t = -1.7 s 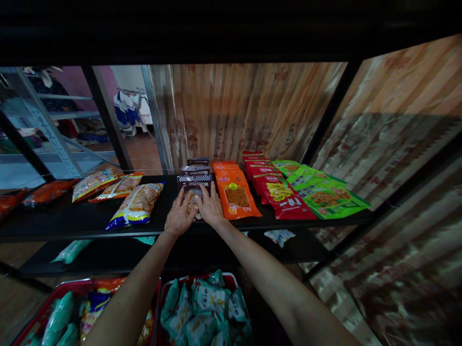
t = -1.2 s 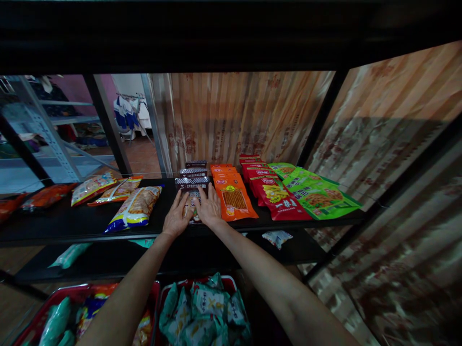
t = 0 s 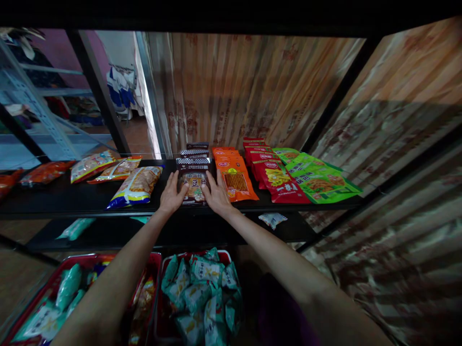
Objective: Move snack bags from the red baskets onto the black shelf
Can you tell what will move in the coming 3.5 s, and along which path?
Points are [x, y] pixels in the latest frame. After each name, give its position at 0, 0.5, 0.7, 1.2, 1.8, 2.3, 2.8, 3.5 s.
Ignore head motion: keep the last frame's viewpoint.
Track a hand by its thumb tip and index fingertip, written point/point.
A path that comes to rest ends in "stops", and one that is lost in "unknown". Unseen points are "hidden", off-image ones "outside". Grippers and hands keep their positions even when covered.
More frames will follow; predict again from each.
left hand: [187, 184]/[178, 172] [186, 190]/[182, 177] [191, 188]/[189, 175] [200, 193]/[201, 179] [200, 193]/[200, 179] [200, 193]/[200, 180] [195, 196]/[193, 182] [190, 248]/[195, 232]
right hand: [203, 186]/[207, 172] [203, 195]/[204, 179] [201, 182]/[201, 169] [188, 163]/[189, 156] [180, 158]/[181, 152] [183, 156]/[183, 149] [210, 180]/[208, 168] [211, 234]/[206, 218]

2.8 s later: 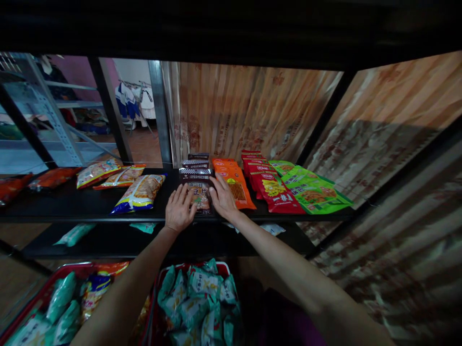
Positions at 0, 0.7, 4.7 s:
left hand: [196, 203]/[194, 190] [189, 255]/[195, 239] outside/[197, 330]
right hand: [211, 188]/[209, 177] [210, 240]/[206, 225] [198, 337]/[207, 306]

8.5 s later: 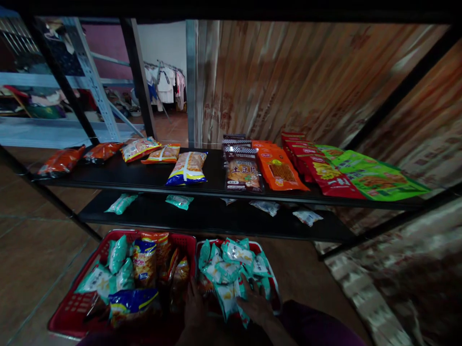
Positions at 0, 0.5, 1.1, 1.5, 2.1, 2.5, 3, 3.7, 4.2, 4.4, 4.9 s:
yellow snack bag with blue ends: [188, 168] [188, 168] [188, 168] [189, 167] [184, 176] [183, 178] [184, 180] [173, 182] [161, 165] [168, 175] [185, 191]
left hand: [201, 300]/[194, 278] [200, 299]/[193, 278] [187, 268]/[192, 257] [175, 184]/[177, 174] [166, 191]/[168, 187] [164, 195]/[166, 193] [168, 203]/[168, 182] [157, 196]/[160, 184] [136, 183]/[132, 180] [144, 193]/[143, 190] [156, 209]/[163, 200]

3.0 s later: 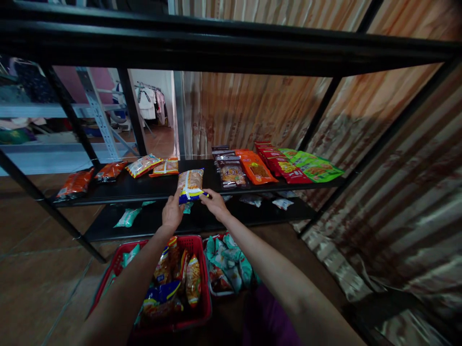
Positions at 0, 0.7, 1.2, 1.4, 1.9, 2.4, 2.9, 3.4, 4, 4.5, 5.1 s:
yellow snack bag with blue ends: [191, 185] [187, 187] [178, 176] [182, 182] [195, 194] [193, 193] [194, 220] [195, 227] [195, 220] [201, 230] [206, 237]
left hand: [183, 205]/[180, 189] [180, 197]/[180, 190] [163, 190]/[162, 188] [167, 198]/[168, 196] [179, 208]/[180, 202] [176, 202]/[176, 199] [177, 209]/[176, 204] [181, 210]/[181, 206] [193, 228]/[191, 217] [199, 235]/[196, 225] [200, 250]/[198, 233]
right hand: [200, 195]/[199, 192] [206, 194]/[203, 188] [211, 185]/[212, 183] [210, 181]/[208, 180] [217, 186]/[221, 182] [214, 188]/[216, 189] [219, 209]/[214, 206] [204, 234]/[201, 223] [204, 220]/[202, 217] [214, 204]/[214, 197] [207, 212]/[208, 213]

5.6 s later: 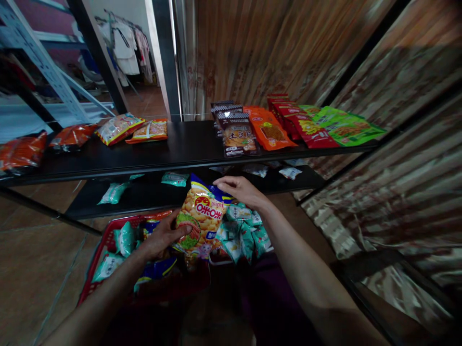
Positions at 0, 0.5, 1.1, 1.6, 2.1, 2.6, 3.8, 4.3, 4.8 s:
yellow snack bag with blue ends: [201, 218] [200, 211] [190, 180] [186, 191] [182, 196] [183, 203] [189, 197] [193, 184] [184, 187]
left hand: [193, 227]/[194, 212] [193, 220]/[192, 210] [179, 191]/[170, 174] [161, 181]/[161, 178] [158, 190]/[156, 184] [152, 188]/[155, 185] [152, 182]/[156, 184] [185, 202]/[179, 188] [187, 206]/[176, 190]
right hand: [216, 186]/[212, 186] [224, 186]/[220, 179] [213, 205]/[209, 192] [216, 200]/[213, 189] [205, 208]/[203, 201] [206, 210]/[204, 205] [208, 205]/[210, 202] [208, 194]/[210, 190] [199, 200]/[202, 194]

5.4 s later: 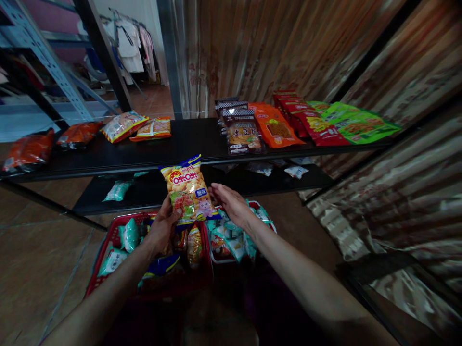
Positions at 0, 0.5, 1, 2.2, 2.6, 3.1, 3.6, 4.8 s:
yellow snack bag with blue ends: [189, 191] [200, 197] [191, 186] [193, 181] [191, 182] [187, 191] [182, 200] [179, 219]
left hand: [186, 208]/[177, 191] [192, 215]/[185, 194] [184, 203]/[182, 191] [187, 188]/[177, 184] [183, 191]/[176, 188] [176, 202]/[172, 201] [172, 218]/[163, 206] [172, 223]/[183, 216]
right hand: [217, 184]/[213, 185] [214, 191]/[211, 189] [215, 187]/[210, 188] [213, 199]/[219, 199] [212, 198]/[219, 197] [204, 204]/[210, 202] [193, 222]/[194, 217] [196, 197]/[197, 195]

